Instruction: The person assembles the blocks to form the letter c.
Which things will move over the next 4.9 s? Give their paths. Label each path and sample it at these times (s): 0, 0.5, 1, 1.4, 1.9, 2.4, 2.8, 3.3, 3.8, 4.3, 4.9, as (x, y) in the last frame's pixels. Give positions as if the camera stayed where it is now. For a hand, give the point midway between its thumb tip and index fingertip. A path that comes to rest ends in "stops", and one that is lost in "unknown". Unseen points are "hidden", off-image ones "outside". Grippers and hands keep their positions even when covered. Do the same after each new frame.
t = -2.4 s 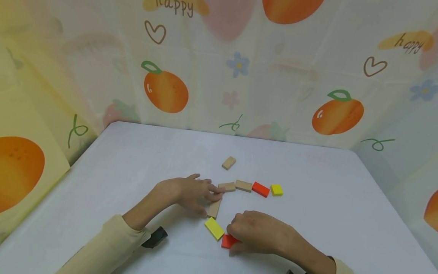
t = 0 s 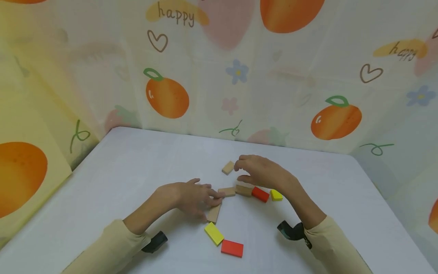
plain wooden block: (229, 167) (227, 168) (226, 169) (226, 169) (227, 168) (238, 186) (248, 206) (253, 242) (251, 248) stops
right hand: (233, 178) (225, 171) (222, 169) (222, 169) (224, 170) (239, 187) (249, 210) (255, 244) (252, 253) (249, 253) (247, 252)

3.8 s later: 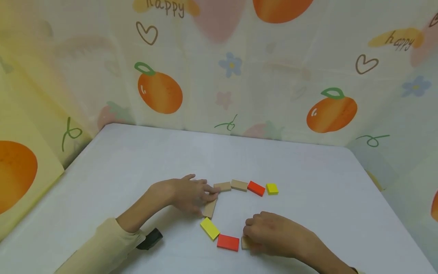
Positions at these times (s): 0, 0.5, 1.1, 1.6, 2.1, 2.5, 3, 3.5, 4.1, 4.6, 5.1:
small yellow block: (272, 189) (272, 189) (272, 189) (272, 189) (272, 189) (272, 189) (272, 189) (273, 190) (278, 197) (268, 217) (264, 227)
right hand: (247, 247) (244, 248) (242, 247) (244, 247) (251, 235) (274, 204) (269, 194) (268, 194) (273, 200) (263, 220) (257, 233)

